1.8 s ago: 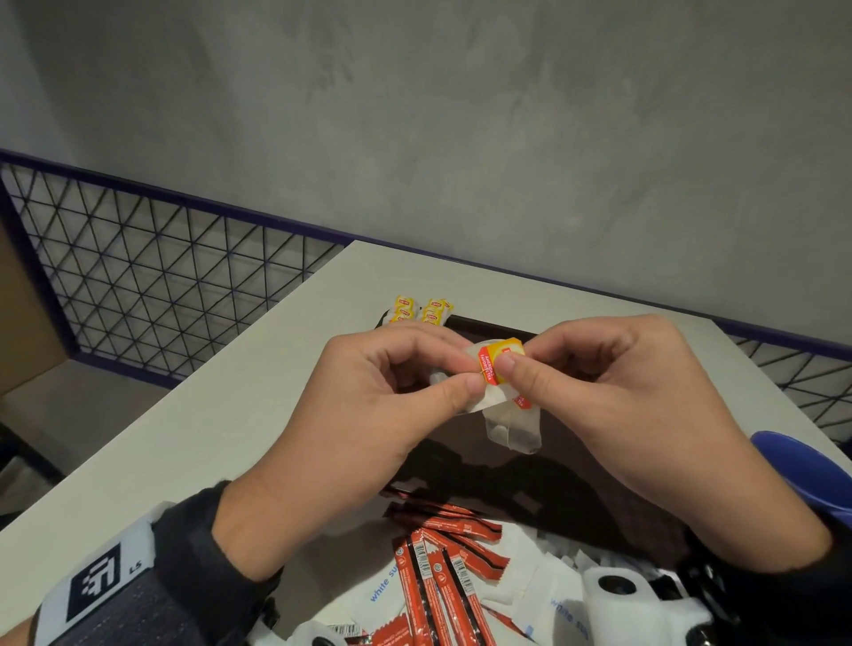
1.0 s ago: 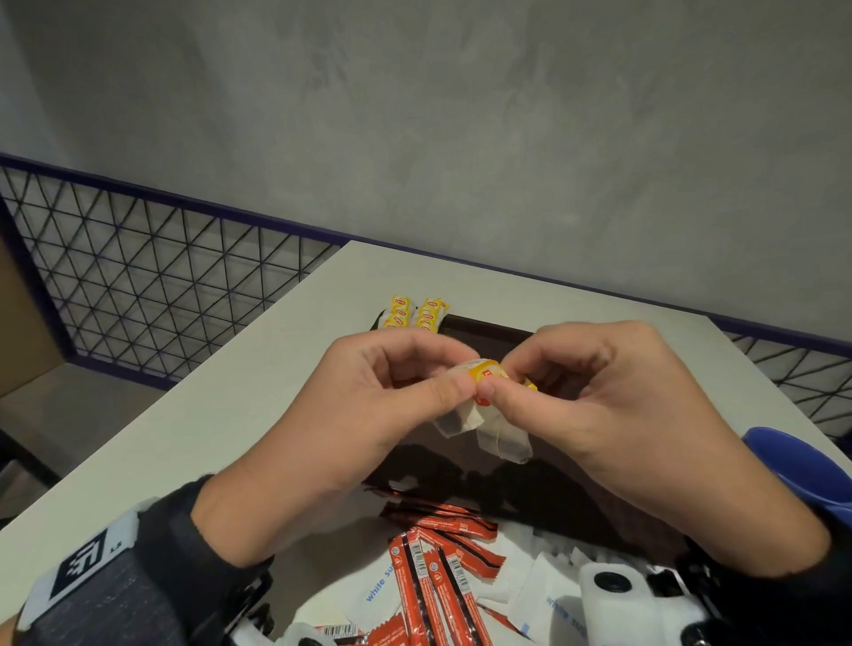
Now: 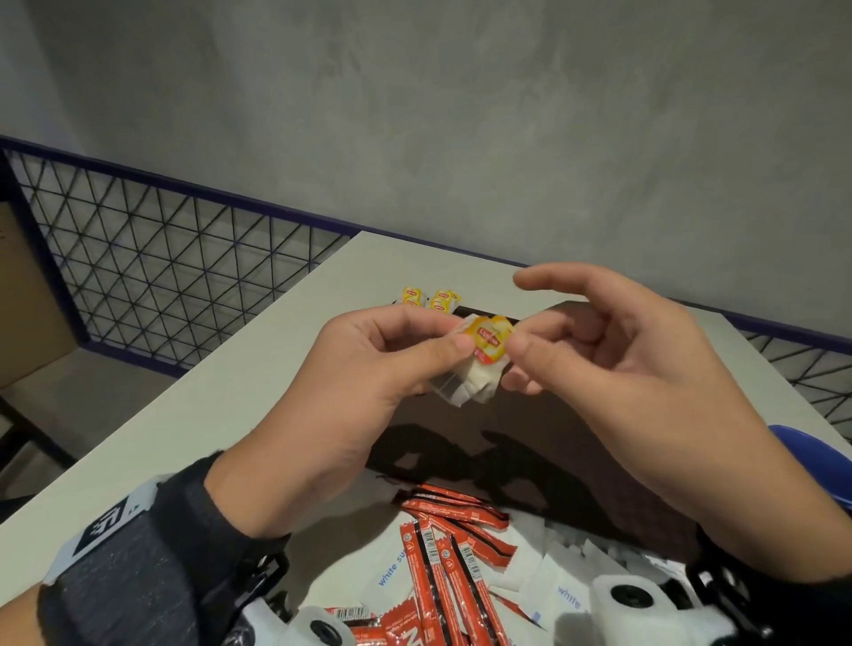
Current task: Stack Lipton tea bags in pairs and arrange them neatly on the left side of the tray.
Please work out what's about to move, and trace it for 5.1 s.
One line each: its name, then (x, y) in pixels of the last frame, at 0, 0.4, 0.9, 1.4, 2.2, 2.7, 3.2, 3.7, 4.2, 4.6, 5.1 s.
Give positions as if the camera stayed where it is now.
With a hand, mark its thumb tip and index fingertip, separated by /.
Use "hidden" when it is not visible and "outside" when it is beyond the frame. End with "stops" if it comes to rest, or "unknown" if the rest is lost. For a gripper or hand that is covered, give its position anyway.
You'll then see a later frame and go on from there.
pair of Lipton tea bags: (475, 358) (469, 344) (404, 396) (396, 406) (407, 399) stops
left hand: (475, 345)/(474, 335) (413, 285)/(417, 278) (289, 222)/(284, 228) (305, 238)/(306, 241) (370, 386)/(371, 401) (368, 392)/(371, 401) (356, 391)/(362, 387) (358, 404)/(360, 391) (360, 413)/(365, 383) (362, 411)/(369, 379) (367, 411)/(352, 398)
right hand: (509, 347)/(514, 283) (491, 347)/(493, 344) (425, 399)/(419, 391) (399, 406)/(409, 383) (431, 365)/(433, 369) (425, 364)/(421, 362) (439, 378)/(435, 377) (429, 370)/(430, 365) (414, 368)/(414, 364) (407, 365)/(403, 362) (398, 426)/(407, 380)

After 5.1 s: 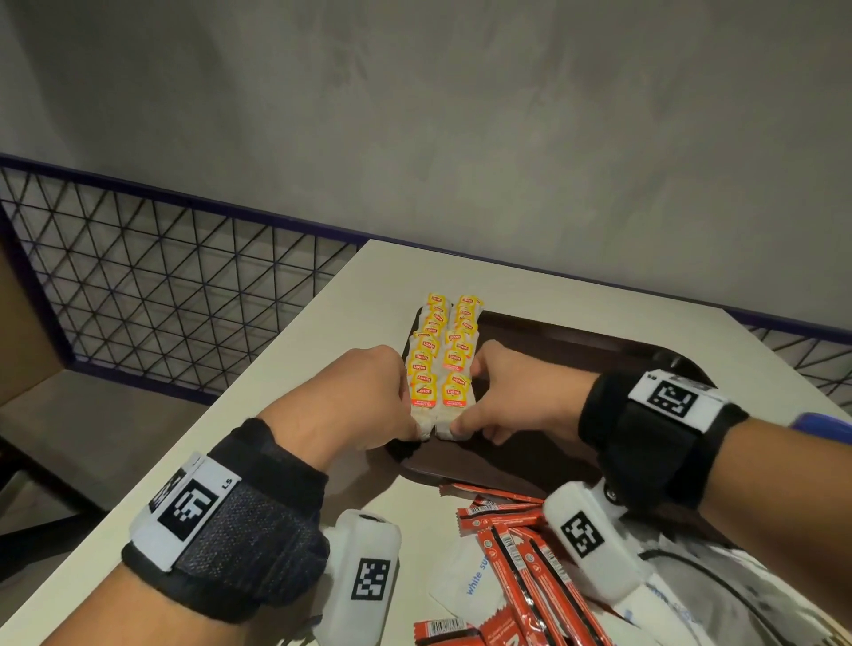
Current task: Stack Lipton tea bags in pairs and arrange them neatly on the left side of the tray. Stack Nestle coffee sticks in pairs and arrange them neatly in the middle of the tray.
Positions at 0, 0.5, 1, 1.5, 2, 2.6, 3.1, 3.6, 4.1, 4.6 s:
left hand: (422, 419)/(407, 406) (432, 421)/(415, 409) (433, 415)/(422, 411) (432, 413)/(422, 408) (433, 414)/(421, 413) (433, 411)/(422, 413) (435, 412)/(422, 414) (434, 409)/(422, 417) (459, 403)/(445, 420) outside
right hand: (454, 433)/(456, 386) (454, 424)/(455, 402) (466, 377)/(468, 370) (470, 344)/(471, 339) (475, 288)/(478, 317) (470, 274)/(472, 303) (464, 302)/(485, 341) (464, 305)/(485, 328) (493, 347)/(499, 356) outside/(575, 636)

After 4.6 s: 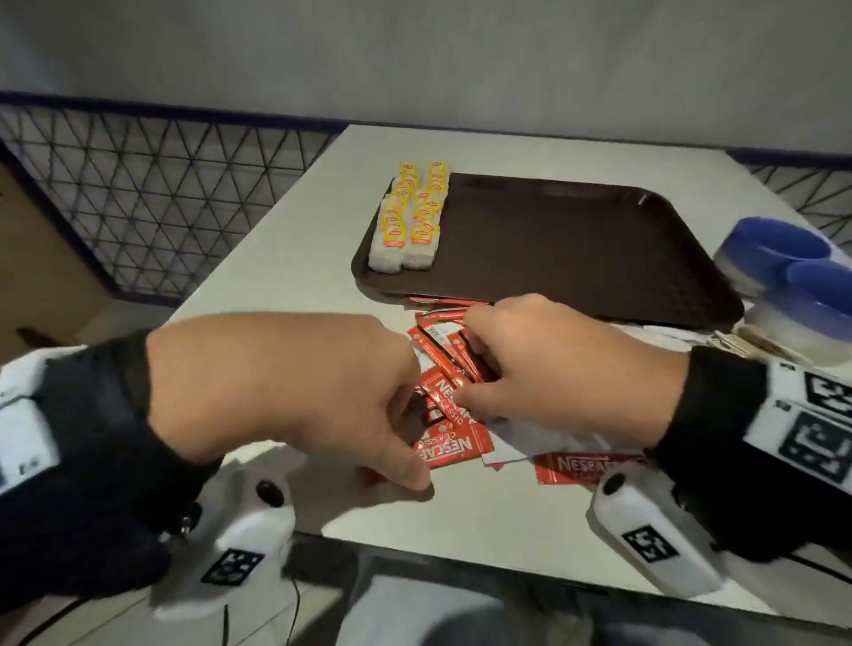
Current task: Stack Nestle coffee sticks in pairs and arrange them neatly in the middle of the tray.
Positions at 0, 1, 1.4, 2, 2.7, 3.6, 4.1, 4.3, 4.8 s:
pair of red Nescafe sticks: (446, 373) (579, 210) (597, 228) (614, 162) (607, 217) (595, 207) (594, 216) (595, 215) (586, 211)
left hand: (436, 485)/(380, 425) (550, 217)/(560, 204) (584, 220)/(578, 231) (545, 166)/(555, 172) (603, 233)/(591, 240) (576, 209)/(574, 209) (572, 228)/(576, 187) (570, 220)/(578, 195) (564, 205)/(565, 200)
right hand: (449, 395)/(483, 366) (620, 232)/(608, 198) (626, 225)/(605, 214) (698, 192)/(698, 172) (624, 236)/(602, 199) (636, 234)/(618, 198) (624, 238)/(629, 193) (630, 233)/(630, 189) (597, 235)/(573, 190)

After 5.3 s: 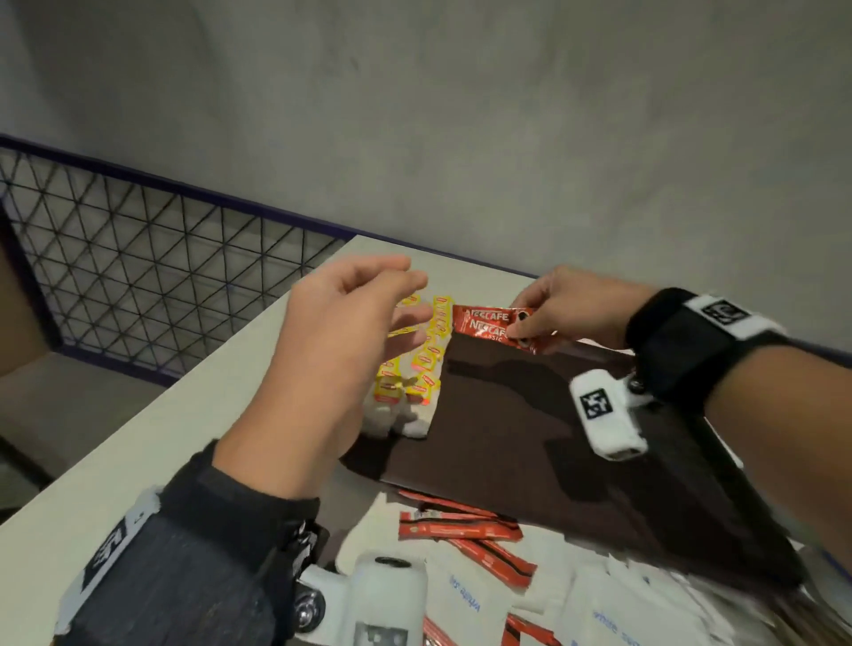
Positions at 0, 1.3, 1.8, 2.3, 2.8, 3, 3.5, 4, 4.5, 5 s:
pair of red Nescafe sticks: (495, 326) (487, 346) (487, 340) (482, 344) (489, 342) (491, 344) (483, 338) (482, 343) (474, 341) (475, 331)
left hand: (424, 277)/(419, 261) (423, 293)/(434, 296) (424, 293)/(436, 297) (423, 288)/(433, 291) (423, 292)/(431, 295) (423, 293)/(434, 296) (425, 294)/(435, 297) (419, 289)/(431, 290) stops
right hand: (509, 337)/(507, 335) (493, 333)/(495, 340) (497, 328)/(497, 327) (493, 333)/(486, 337) (497, 334)/(510, 326) (509, 338)/(515, 334) (491, 333)/(494, 327) (504, 362)/(499, 354) (494, 359)/(496, 357) (485, 345)/(486, 330)

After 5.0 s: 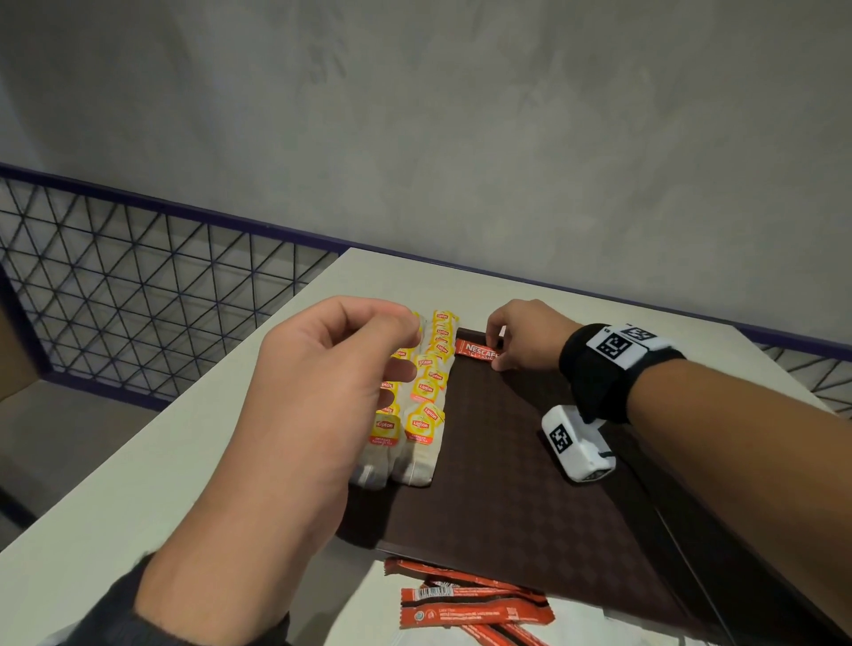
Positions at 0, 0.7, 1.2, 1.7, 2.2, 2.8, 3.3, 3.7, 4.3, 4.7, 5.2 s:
pair of red Nescafe sticks: (475, 610) (475, 610) (475, 610) (475, 610) (475, 610) (470, 615) outside outside (472, 645) (595, 446) (623, 428)
left hand: (417, 318)/(429, 324) (414, 313)/(424, 314) (415, 312)/(424, 314) (408, 308)/(420, 311) (418, 316)/(422, 328) (464, 337)/(459, 357) (474, 346)/(474, 364) (466, 348)/(471, 361) (471, 368)/(476, 380) (558, 374)/(555, 424) (585, 461)/(567, 387)
right hand: (492, 366)/(493, 349) (488, 366)/(490, 347) (490, 360)/(493, 353) (487, 356)/(495, 348) (470, 380)/(490, 388) outside/(485, 626) outside outside outside (637, 465)/(600, 424) (676, 444)/(636, 390)

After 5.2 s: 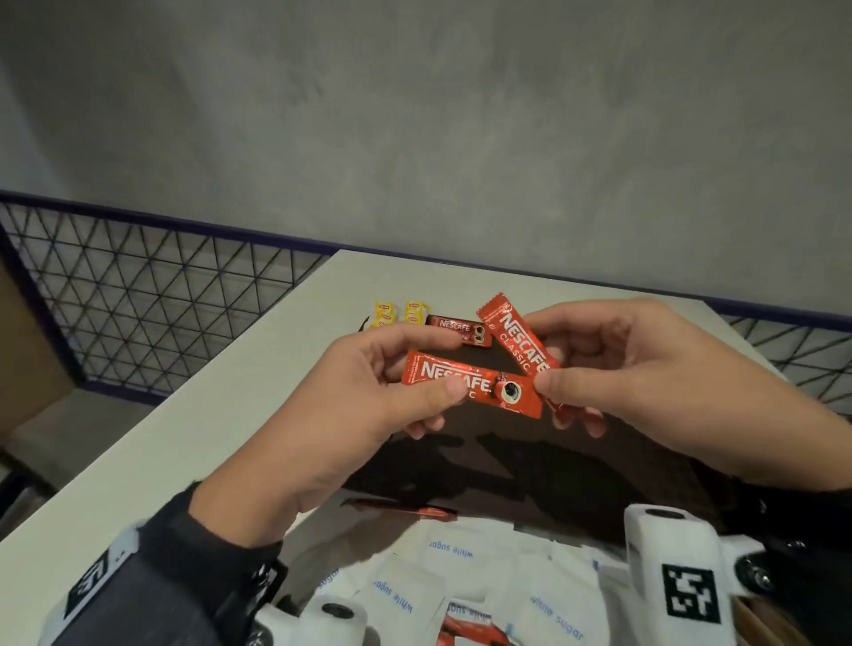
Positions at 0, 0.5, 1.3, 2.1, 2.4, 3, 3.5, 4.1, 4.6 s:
pair of red Nescafe sticks: (498, 372) (482, 382) (470, 357) (460, 354) (465, 369) (464, 346) (456, 348) stops
left hand: (460, 393)/(462, 345) (466, 390)/(467, 368) (441, 355)/(451, 343) (446, 359)/(439, 342) (461, 371)/(445, 343) (345, 292)/(331, 279) (348, 296)/(345, 292) (349, 301)/(347, 303) (350, 301)/(348, 304)
right hand: (538, 381)/(503, 342) (538, 397)/(500, 365) (504, 370)/(488, 342) (493, 369)/(484, 339) (486, 387)/(475, 369) (474, 342)/(481, 342) (473, 352)/(473, 342) (469, 342)/(462, 337) (456, 346)/(460, 330)

